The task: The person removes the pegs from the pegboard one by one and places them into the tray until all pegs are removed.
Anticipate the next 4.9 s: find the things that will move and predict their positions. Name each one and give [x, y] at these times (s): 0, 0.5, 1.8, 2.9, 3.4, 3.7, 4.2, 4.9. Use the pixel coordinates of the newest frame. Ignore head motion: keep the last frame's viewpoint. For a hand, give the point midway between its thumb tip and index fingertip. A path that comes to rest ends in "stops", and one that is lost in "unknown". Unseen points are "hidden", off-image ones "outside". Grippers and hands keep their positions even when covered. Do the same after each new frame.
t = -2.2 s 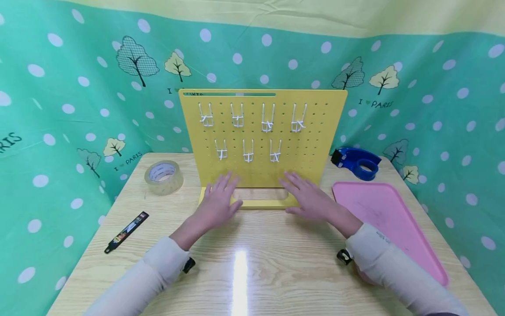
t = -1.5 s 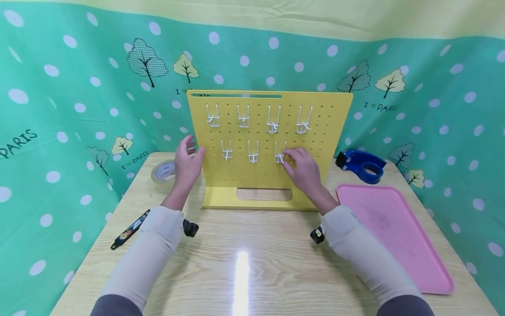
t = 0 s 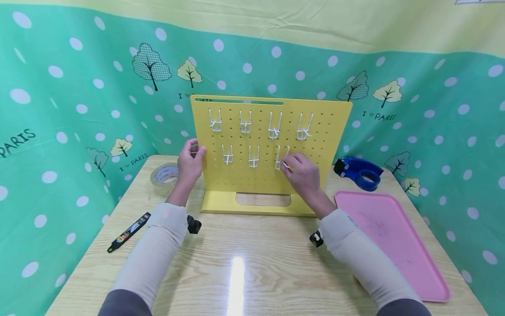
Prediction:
white wire peg hook: [281, 161] [310, 174] [348, 204] stops
right hand: [281, 161] [310, 175] [348, 205] [352, 183] [315, 173] [291, 167] [261, 163] [251, 161]

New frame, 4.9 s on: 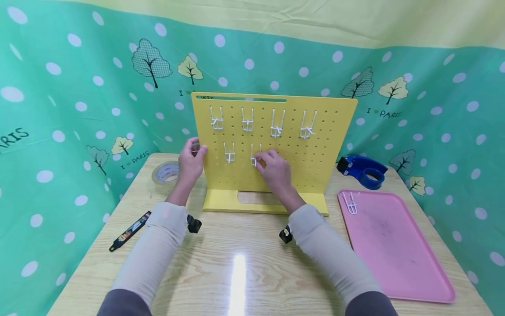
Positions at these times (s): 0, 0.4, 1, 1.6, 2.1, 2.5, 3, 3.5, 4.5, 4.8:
white wire peg hook: [255, 157] [255, 157] [263, 160] [303, 167] [344, 173] [368, 184] [365, 203] [366, 204] stops
right hand: [253, 159] [253, 159] [260, 163] [299, 171] [344, 177] [368, 188] [367, 205] [369, 207] [380, 187] [365, 179]

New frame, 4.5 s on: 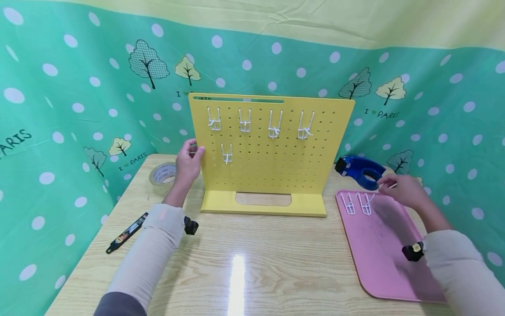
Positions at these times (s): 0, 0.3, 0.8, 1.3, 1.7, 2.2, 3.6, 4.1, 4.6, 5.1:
white wire peg hook: [227, 155] [227, 155] [227, 155] [227, 155] [227, 155] [226, 156] [226, 156] [240, 161] [273, 168] [321, 178]
right hand: [378, 188] [363, 180] [322, 172] [280, 167] [249, 161] [225, 157] [224, 156] [237, 162] [271, 170] [320, 180]

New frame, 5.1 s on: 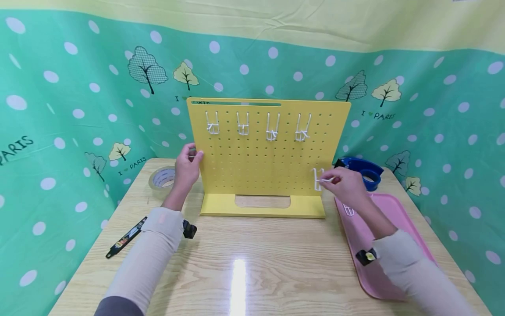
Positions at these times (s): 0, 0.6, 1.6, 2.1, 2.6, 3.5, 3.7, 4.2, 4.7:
white wire peg hook: [320, 180] [372, 181] [378, 205] stops
right hand: [318, 181] [374, 183] [379, 206] [383, 203] [378, 177] [312, 136] [305, 133] [299, 131] [299, 131]

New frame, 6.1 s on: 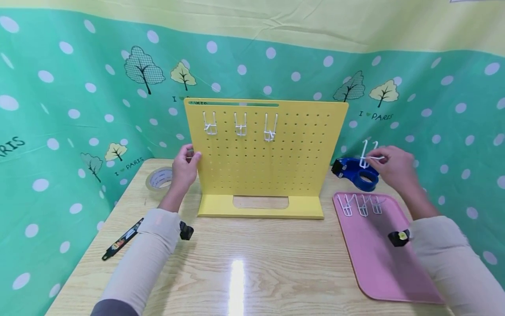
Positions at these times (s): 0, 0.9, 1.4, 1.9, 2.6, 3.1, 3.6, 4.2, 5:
white wire peg hook: [367, 156] [395, 200] [392, 210] stops
right hand: [367, 159] [394, 203] [391, 214] [394, 214] [397, 185] [355, 161] [318, 145] [278, 136] [268, 132]

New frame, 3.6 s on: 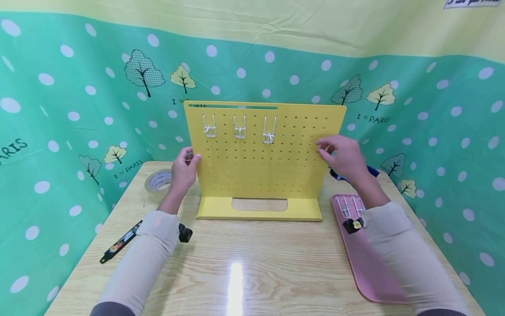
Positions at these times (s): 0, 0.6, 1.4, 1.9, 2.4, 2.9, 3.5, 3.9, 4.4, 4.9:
white wire peg hook: [269, 134] [269, 134] [268, 133] [269, 133] [269, 132] [273, 133] [314, 152] [335, 178] [348, 213] [351, 231]
right hand: [316, 147] [277, 138] [267, 134] [268, 133] [267, 132] [273, 134] [313, 155] [335, 181] [345, 216] [349, 232]

